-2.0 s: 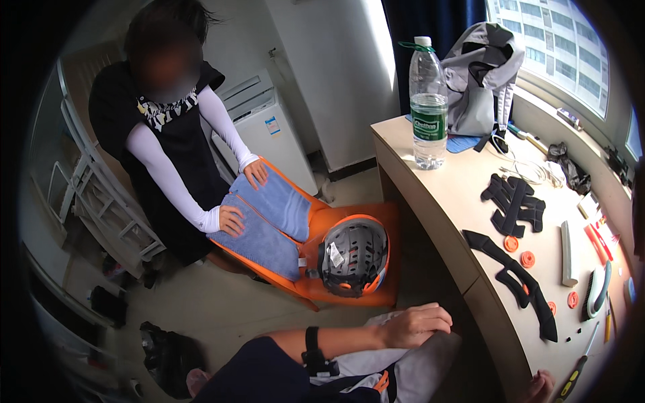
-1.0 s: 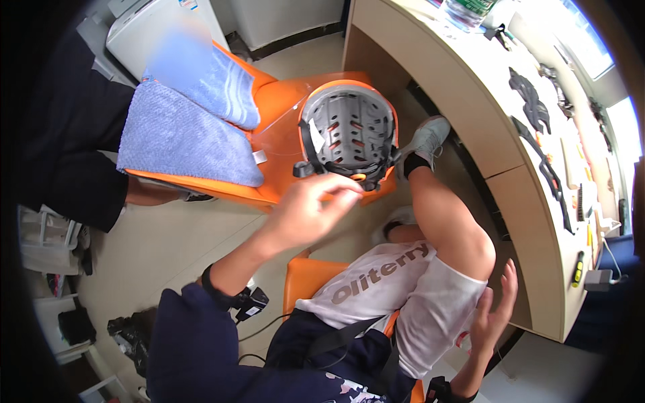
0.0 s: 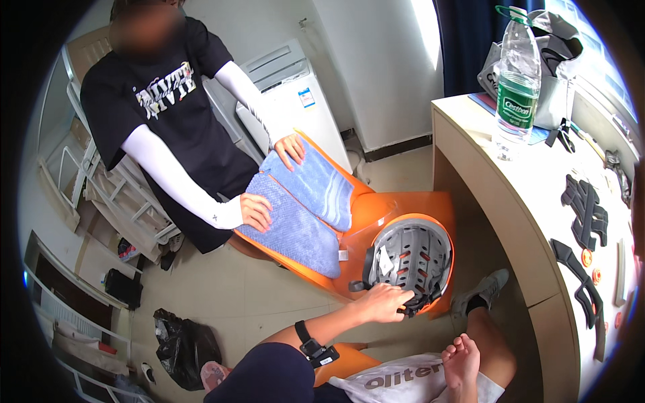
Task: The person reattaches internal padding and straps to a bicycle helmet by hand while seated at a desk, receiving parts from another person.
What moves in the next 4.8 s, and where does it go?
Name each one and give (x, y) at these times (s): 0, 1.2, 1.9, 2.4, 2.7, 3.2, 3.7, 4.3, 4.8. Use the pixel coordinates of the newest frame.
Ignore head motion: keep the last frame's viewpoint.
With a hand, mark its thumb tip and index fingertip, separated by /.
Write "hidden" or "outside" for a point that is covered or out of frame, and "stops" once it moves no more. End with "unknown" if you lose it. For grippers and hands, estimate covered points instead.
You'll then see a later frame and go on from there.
orange helmet shell: (411, 263) (396, 289) (395, 305) (388, 307) (393, 313) (408, 319) stops
gray foam helmet liner: (410, 263) (393, 293) (391, 306) (383, 307) (382, 315) (392, 323) stops
left hand: (402, 313)/(404, 299) (426, 272)/(428, 273) (438, 316)/(421, 289) (423, 329)/(418, 300) (400, 341)/(413, 313) (421, 317)/(430, 320) (416, 318)/(428, 317) (408, 315)/(418, 318) (411, 318)/(420, 317)
right hand: (466, 335)/(464, 339) (432, 303)/(444, 292) (426, 276)/(430, 284) (416, 289)/(425, 292) (409, 314)/(414, 318) (423, 340)/(429, 343) (414, 346)/(419, 347) stops

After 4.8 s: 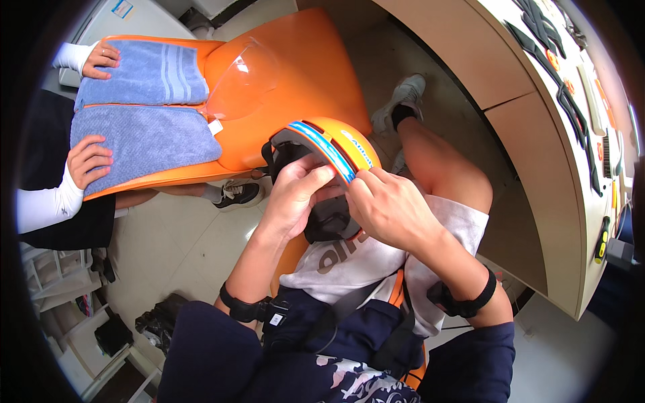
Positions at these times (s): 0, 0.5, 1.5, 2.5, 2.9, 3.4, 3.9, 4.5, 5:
orange helmet shell: (326, 166) (323, 166) (293, 161) (342, 149) (341, 163) (361, 139) (368, 148) (347, 112) (335, 81)
gray foam helmet liner: (312, 181) (311, 183) (286, 182) (315, 175) (318, 184) (312, 159) (252, 145) (152, 98) (127, 94)
left hand: (328, 163)/(341, 157) (330, 166)/(338, 155) (317, 166)/(320, 149) (339, 166)/(343, 138) (357, 161)/(352, 133) (270, 163)/(292, 135) (147, 183)/(170, 143) (88, 201)/(92, 156) (101, 229)/(92, 167)
right hand: (356, 198)/(365, 199) (357, 199)/(365, 200) (346, 196)/(354, 197) (359, 197)/(375, 192) (376, 178)/(394, 178) (388, 144)/(404, 149) (405, 146)/(419, 154) (414, 132)/(418, 146) (373, 118)/(374, 126)

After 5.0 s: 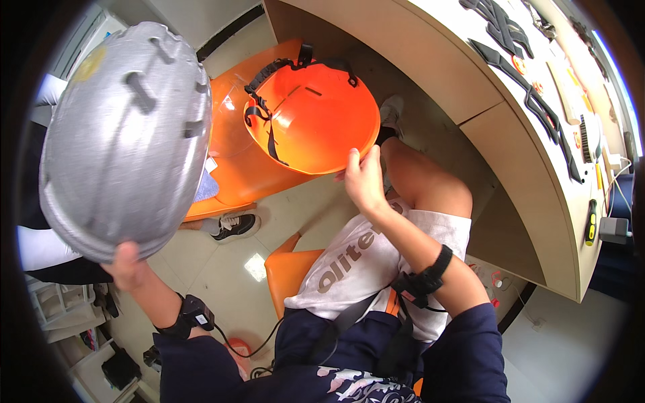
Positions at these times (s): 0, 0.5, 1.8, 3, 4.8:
orange helmet shell: (313, 117) hidden (295, 111) (283, 113) (283, 113)
gray foam helmet liner: (126, 143) (255, 105) (156, 146) (114, 141) hidden
left hand: (114, 269)/(101, 212) (240, 221)/(253, 204) (168, 223)/(148, 198) (123, 212)/(111, 186) unknown
right hand: (352, 146)/(355, 152) (321, 165)/(325, 166) (334, 141)/(341, 164) (461, 197)/(452, 201) (436, 203)/(434, 205)

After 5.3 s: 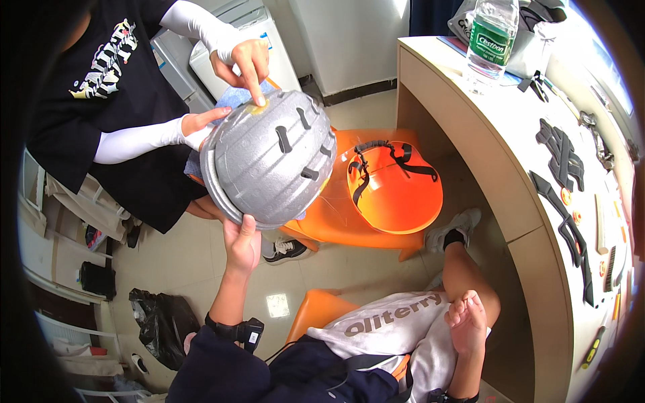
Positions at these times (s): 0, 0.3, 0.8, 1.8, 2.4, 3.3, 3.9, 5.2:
gray foam helmet liner: (269, 159) (274, 161) (298, 174) (387, 203) (394, 208) (398, 210) (380, 200) (406, 216)
left hand: (248, 216)/(245, 188) (232, 217)/(239, 189) (243, 229)/(257, 200) unknown
right hand: (471, 299)/(468, 300) (445, 288)/(446, 272) (343, 237)/(356, 190) (418, 264)/(435, 253) (437, 283)/(443, 272) (453, 263)/(445, 280) (439, 280)/(453, 257) (439, 287)/(458, 267)

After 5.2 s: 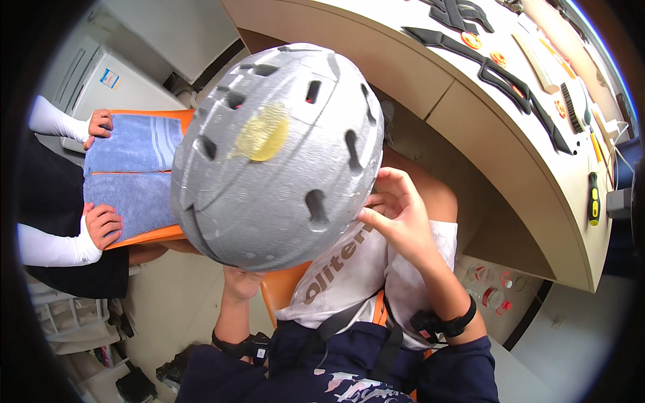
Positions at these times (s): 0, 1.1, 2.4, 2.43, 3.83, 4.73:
gray foam helmet liner: (277, 156) (342, 188) (331, 235) (332, 233) (377, 187) (354, 172)
left hand: (261, 269)/(251, 230) (296, 278)/(296, 256) (264, 302)/(270, 256) (264, 301)/(269, 254) (281, 239)/(298, 230) (294, 243)/(296, 234)
right hand: (359, 211)/(372, 177) (389, 225)/(410, 171) (413, 215)/(411, 175) (411, 217)/(413, 176) (457, 224)/(463, 182) (422, 220)/(460, 179)

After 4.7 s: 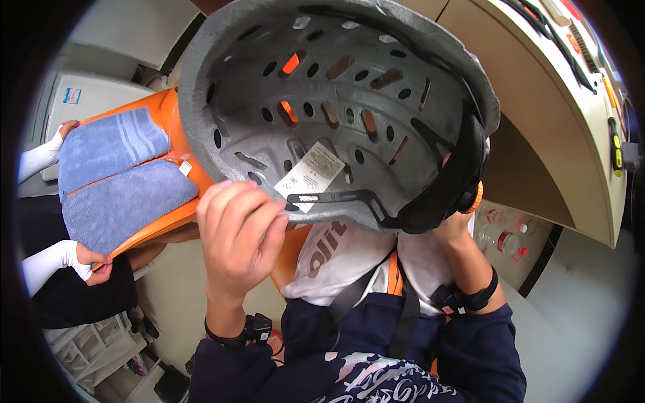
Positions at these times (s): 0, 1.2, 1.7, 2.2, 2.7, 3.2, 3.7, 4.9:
gray foam helmet liner: (338, 113) (330, 150) (329, 154) (335, 152) (336, 150) (339, 148) (331, 145) (322, 160)
left hand: (278, 216)/(277, 205) (314, 200)/(299, 182) (308, 187)/(298, 180) (304, 179)/(300, 171) (301, 173)/(300, 165) (349, 229)/(333, 204) (358, 243)/(329, 220) (344, 228)/(336, 222)
right hand: (437, 165)/(477, 112) (426, 185)/(460, 128) (415, 186)/(451, 128) (404, 188)/(455, 120) (414, 182)/(459, 117) (435, 175)/(459, 124) (436, 167)/(447, 111) (421, 126)/(401, 104)

